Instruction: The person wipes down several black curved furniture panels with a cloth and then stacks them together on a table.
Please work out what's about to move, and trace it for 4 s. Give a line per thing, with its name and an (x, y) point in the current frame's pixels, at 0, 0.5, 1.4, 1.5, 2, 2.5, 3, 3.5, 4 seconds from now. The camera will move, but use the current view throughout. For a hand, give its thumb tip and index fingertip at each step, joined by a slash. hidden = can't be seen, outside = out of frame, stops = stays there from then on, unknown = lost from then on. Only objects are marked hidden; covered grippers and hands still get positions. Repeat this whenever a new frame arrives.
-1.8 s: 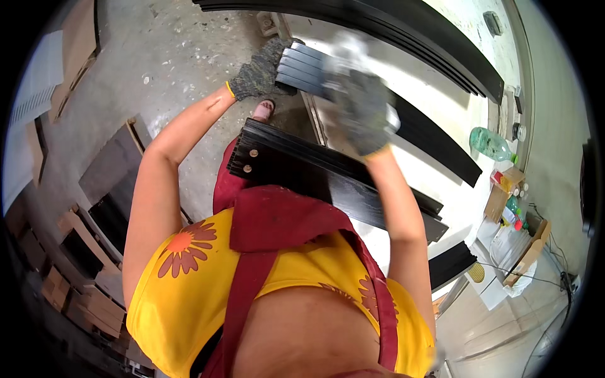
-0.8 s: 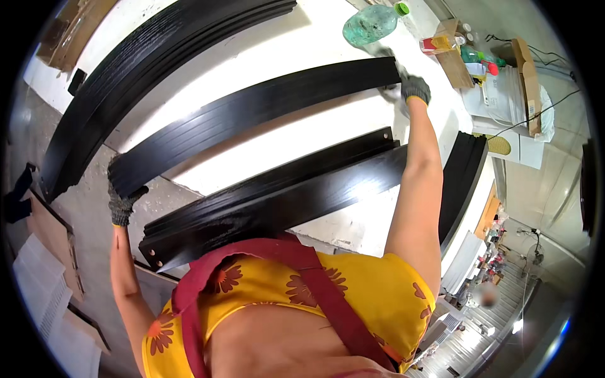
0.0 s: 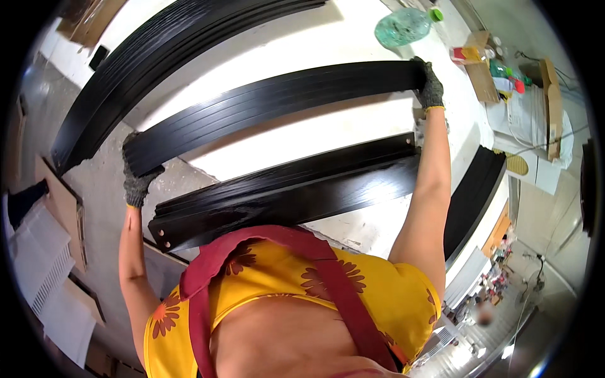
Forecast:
bundle of narrow black curved panels: (269, 97) (259, 111) (236, 117) (231, 114) (204, 87) (188, 76) (196, 67) stops
bundle of black curved panels with holes: (288, 191) (288, 191) (288, 191) (288, 191) (288, 191) (288, 191) (288, 191) (299, 178) (295, 175)
left hand: (162, 167)/(151, 139) (145, 186)/(134, 161) (112, 189)/(120, 185) (111, 188)/(119, 184) (101, 169)/(110, 162) (90, 158)/(96, 149) (94, 195)/(109, 178) (162, 230)/(154, 199) (162, 226)/(158, 197)
right hand: (428, 62)/(414, 58) (420, 51)/(401, 63) (385, 60)/(377, 58) (383, 54)/(375, 52) (324, 33)/(318, 30) (304, 17)/(297, 18) (430, 119)/(424, 107) (431, 156)/(427, 149) (429, 148)/(424, 143)

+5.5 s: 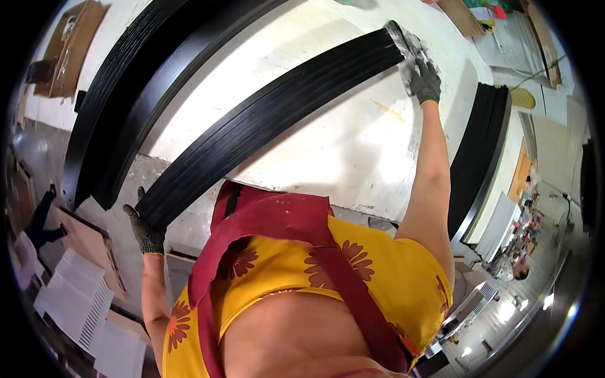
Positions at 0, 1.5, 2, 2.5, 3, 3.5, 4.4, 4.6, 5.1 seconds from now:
stained white cloth: (410, 52) (414, 46) (380, 50) (311, 83) (401, 36) (222, 141) (160, 198) (186, 162) (379, 57)
bundle of black curved panels with holes: (265, 115) (262, 105) (257, 114) (250, 118) (267, 113) (267, 109) (268, 104) (261, 112) (260, 120)
left hand: (127, 201)/(145, 185) (170, 209)/(147, 183) (170, 212)/(146, 185) (169, 213)/(146, 186) (172, 210)/(146, 187) (177, 205)/(149, 181) (196, 202)/(178, 185) (189, 203)/(151, 183) (185, 207)/(150, 188)
right hand: (415, 66)/(423, 60) (399, 47)/(416, 31) (379, 48)/(384, 39) (278, 97)/(281, 78) (410, 33)/(415, 25) (229, 162)/(213, 144) (169, 222)/(157, 219) (222, 155)/(210, 147) (388, 31)/(391, 31)

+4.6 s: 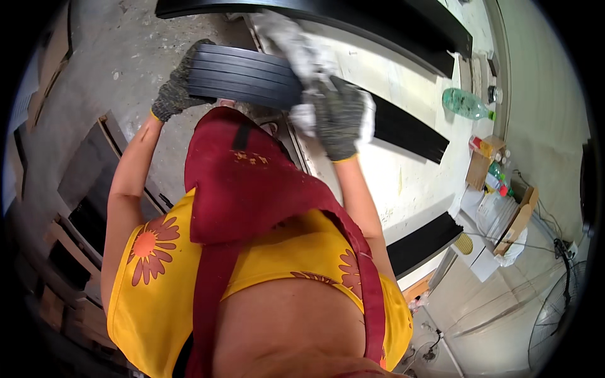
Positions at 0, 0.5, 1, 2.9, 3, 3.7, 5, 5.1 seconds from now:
stained white cloth: (317, 80) (442, 156) (421, 124) (414, 186) stops
bundle of black curved panels with holes: (336, 99) (321, 100) (313, 103) (299, 103) (299, 96) (316, 27) (334, 2) (344, 4)
left hand: (213, 98)/(207, 46) (204, 98)/(204, 48) (191, 100)/(195, 51) (141, 84)/(150, 69) (118, 80)/(126, 61) (104, 18)/(112, 5) unknown
right hand: (316, 101)/(316, 87) (449, 144)/(447, 143) (412, 117)/(417, 115) (448, 150)/(442, 136) (451, 146)/(445, 130) (463, 94)/(457, 90) (448, 87)/(430, 73) (432, 74)/(413, 53)

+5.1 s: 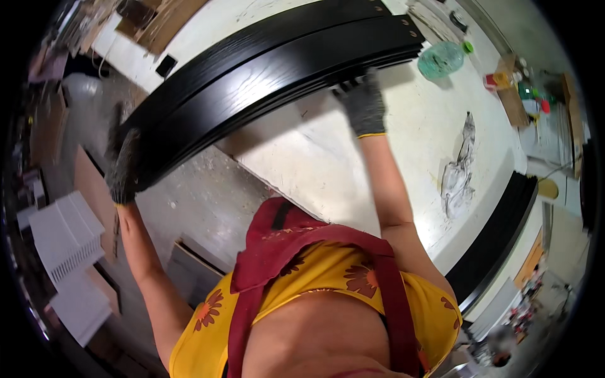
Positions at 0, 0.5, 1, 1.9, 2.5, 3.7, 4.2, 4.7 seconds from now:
stained white cloth: (459, 175) (459, 175) (459, 175) (459, 175) (459, 175) (483, 200) (365, 312) (385, 182)
bundle of black curved panels with holes: (260, 83) (283, 56) (294, 79) stops
left hand: (137, 131)/(122, 107) (253, 30)/(260, 29) (204, 31)/(216, 22) (115, 180)/(135, 157) (172, 183)/(183, 184) (272, 180)/(272, 176) (326, 186)/(324, 175) (393, 209)/(401, 203)
right hand: (374, 69)/(350, 62) (280, 59)/(273, 65) (307, 115)/(296, 104) (315, 122)/(305, 115) (298, 130)/(293, 118) (470, 203)/(482, 209) (376, 322)/(373, 316) (389, 250)/(411, 241)

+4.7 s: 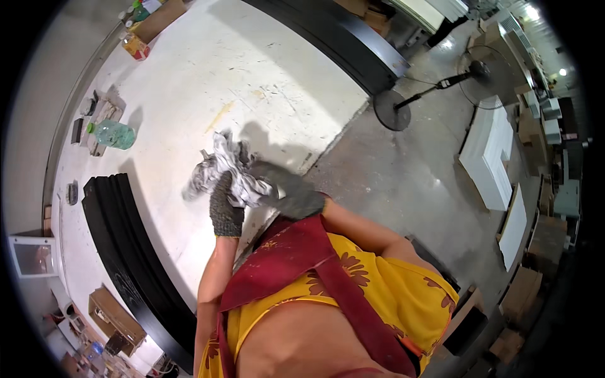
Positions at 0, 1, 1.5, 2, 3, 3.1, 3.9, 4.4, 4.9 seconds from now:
stained white cloth: (229, 172) (171, 84) stops
bundle of black curved panels with holes: (326, 33) (332, 31) (317, 20) (305, 27) (297, 30) (306, 27) (262, 69) (239, 90) (274, 102)
left hand: (234, 180)/(231, 169) (347, 108)/(350, 96) (376, 69)/(359, 74) (330, 75)/(335, 76) (344, 75)/(317, 74) (351, 71)/(325, 70) (254, 138)/(254, 127) (215, 162)/(221, 149) (210, 219)/(230, 207)
right hand: (266, 194)/(261, 163) (392, 83)/(391, 73) (380, 99)/(381, 95) (396, 70)/(377, 73) (371, 67)/(357, 81) (361, 92)/(358, 86) (288, 143)/(276, 150) (301, 46)/(288, 53) outside

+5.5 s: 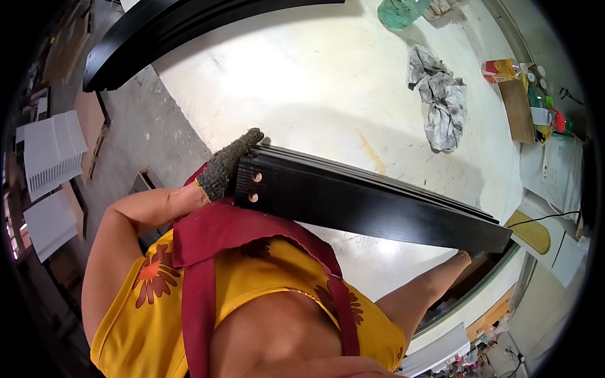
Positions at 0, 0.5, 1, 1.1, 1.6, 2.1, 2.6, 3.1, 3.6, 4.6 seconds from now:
bundle of black curved panels with holes: (373, 203) (301, 189) (241, 178) (244, 179) (236, 180) (249, 182) (248, 184) (245, 181) (244, 127) (222, 141)
left hand: (252, 136)/(263, 137) (170, 143)/(176, 122) (123, 135)/(136, 127) (125, 129)/(144, 128) (129, 118)/(151, 127) (135, 116)/(156, 132) (141, 116)/(160, 132) (140, 117)/(157, 130) (117, 105)/(137, 99) (125, 119)/(138, 110)
right hand: (490, 226)/(492, 221) (457, 226)/(457, 212) (414, 212)/(420, 198) (415, 212)/(422, 198) (450, 202)/(421, 192) (451, 203)/(418, 197) (449, 211)/(420, 202) (446, 198)/(415, 193) (457, 133)/(431, 122) (419, 123)/(436, 112)

